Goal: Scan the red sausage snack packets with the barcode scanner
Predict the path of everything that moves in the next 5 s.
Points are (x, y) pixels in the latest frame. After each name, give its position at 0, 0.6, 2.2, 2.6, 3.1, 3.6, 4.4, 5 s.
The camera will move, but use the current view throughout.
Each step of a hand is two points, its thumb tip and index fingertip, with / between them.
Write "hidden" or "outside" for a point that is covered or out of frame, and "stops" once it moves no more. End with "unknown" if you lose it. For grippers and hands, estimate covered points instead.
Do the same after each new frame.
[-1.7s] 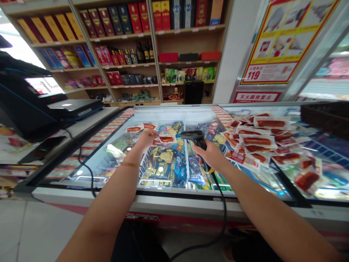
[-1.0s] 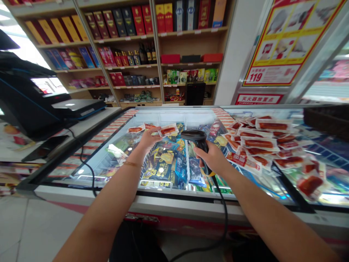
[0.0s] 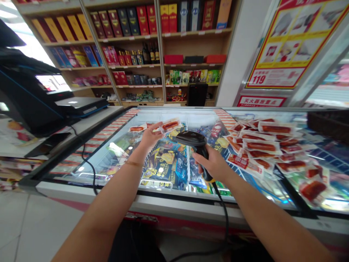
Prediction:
black corded barcode scanner: (195, 140) (230, 131) (199, 137) (201, 138) (202, 137) (199, 138) stops
red sausage snack packet: (170, 126) (201, 129) hidden hidden hidden hidden hidden hidden
red sausage snack packet: (137, 129) (137, 129) (139, 128) (143, 131) (171, 132) (175, 135) (182, 141) (176, 124)
left hand: (166, 136)/(162, 123) (197, 139)/(195, 126) (141, 131)/(138, 125) (141, 134)/(136, 132) (169, 138)/(167, 135) unknown
right hand: (193, 154)/(195, 154) (227, 141)/(230, 143) (196, 144)/(200, 146) (198, 145)/(202, 147) (198, 146)/(202, 147) (196, 148)/(199, 149) stops

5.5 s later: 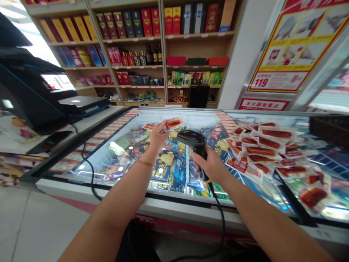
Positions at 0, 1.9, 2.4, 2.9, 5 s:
black corded barcode scanner: (195, 140) (263, 122) (207, 131) (200, 139) (196, 142)
red sausage snack packet: (149, 127) (149, 127) (151, 126) hidden (175, 139)
left hand: (171, 132)/(168, 121) (202, 126)/(198, 123) (150, 129)/(149, 125) unknown
right hand: (191, 153)/(194, 153) (252, 129)/(256, 132) (202, 138)/(205, 140) (197, 147)/(200, 148) (193, 151)/(197, 153)

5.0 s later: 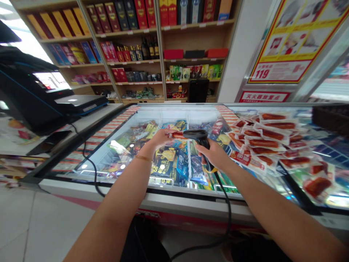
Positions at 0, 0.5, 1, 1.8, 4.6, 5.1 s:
black corded barcode scanner: (198, 137) (197, 135) (197, 135) (197, 135) (174, 133) (163, 125)
red sausage snack packet: (176, 134) (176, 123) (176, 121) (177, 122) hidden hidden
red sausage snack packet: (248, 161) (248, 161) (248, 161) (248, 161) (248, 161) (230, 157)
left hand: (175, 141)/(179, 133) (172, 132)/(173, 121) (172, 131)/(173, 121) (173, 131)/(174, 121) (179, 136)/(179, 139) (167, 129)/(164, 131)
right hand: (195, 146)/(199, 147) (194, 146)/(197, 146) (194, 147)/(197, 148) (194, 146)/(198, 147) (184, 141)/(192, 129) (236, 166)/(229, 156)

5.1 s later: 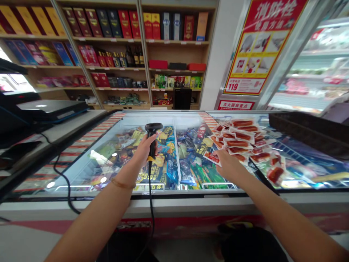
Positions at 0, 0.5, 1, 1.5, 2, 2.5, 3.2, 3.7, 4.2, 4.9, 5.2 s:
black corded barcode scanner: (153, 132) (156, 134) (163, 133) (169, 136) (167, 135) (167, 135) (168, 135) (148, 127) (84, 129) (124, 123) (141, 124)
red sausage snack packet: (214, 157) (182, 135) (187, 131) (189, 129) (187, 129) (186, 124) (185, 125) (182, 126) (134, 127) (130, 125) (128, 125)
left hand: (157, 135)/(154, 138) (160, 137)/(158, 141) (165, 141)/(162, 144) (170, 146)/(166, 150) (170, 145)/(165, 148) (169, 145)/(165, 150) (170, 146)/(167, 148) (155, 134)/(150, 137) (95, 130)/(95, 134) (129, 124)/(130, 129) (146, 128)/(145, 132)
right hand: (219, 165)/(213, 157) (180, 139)/(183, 134) (186, 135)/(185, 129) (189, 134)/(190, 129) (190, 132)/(188, 127) (188, 130)/(188, 125) (187, 131)/(188, 126) (185, 130)/(185, 127) (140, 127)/(139, 125) (153, 131)/(150, 125) (196, 137)/(192, 133)

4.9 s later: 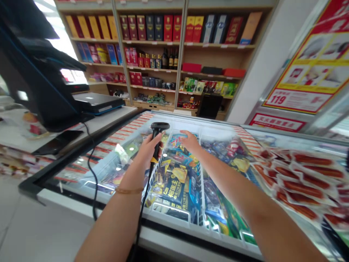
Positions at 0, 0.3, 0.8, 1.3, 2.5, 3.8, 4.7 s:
black corded barcode scanner: (159, 130) (177, 134) (204, 150) (196, 146) (197, 149) (177, 138) (148, 131)
red sausage snack packet: hidden hidden (333, 206) (221, 157) (211, 148) (203, 144) (176, 137)
left hand: (164, 133)/(162, 136) (182, 142)/(178, 144) (205, 163)/(197, 165) (199, 156)/(191, 157) (197, 159)/(192, 161) (182, 140)/(176, 147) (151, 132)/(153, 140)
right hand: (181, 138)/(179, 131) (237, 160)/(230, 153) (323, 200)/(318, 200) (236, 162)/(233, 163) (214, 152)/(215, 147) (206, 149)/(206, 144) (173, 139)/(172, 137)

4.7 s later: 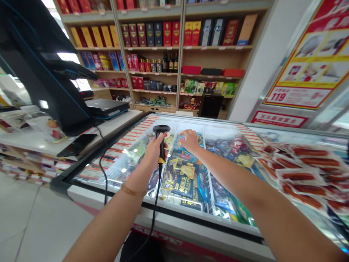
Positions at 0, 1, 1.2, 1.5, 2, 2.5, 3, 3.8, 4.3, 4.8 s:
black corded barcode scanner: (161, 132) (212, 147) (210, 145) (189, 137) (188, 141) (186, 137) (172, 139) (168, 138) (169, 137) (155, 132)
red sausage snack packet: (182, 138) (160, 133) stops
red sausage snack packet: (299, 190) (292, 196) (266, 188) (207, 143) (202, 148) (199, 149) (195, 148) (187, 136) (187, 134) (184, 136)
left hand: (165, 132)/(165, 139) (218, 148)/(212, 154) (214, 147)/(208, 154) (191, 141)/(188, 150) (192, 144)/(188, 150) (189, 137)/(186, 146) (173, 141)/(173, 148) (167, 142)/(168, 145) (168, 144)/(169, 145) (156, 135)/(156, 141)
right hand: (181, 139)/(180, 137) (299, 206)/(293, 197) (275, 194)/(272, 189) (210, 150)/(210, 147) (208, 154)/(207, 151) (201, 154)/(202, 151) (197, 148)/(195, 146) (190, 140)/(190, 135) (190, 139)/(189, 133) (187, 139)/(187, 134)

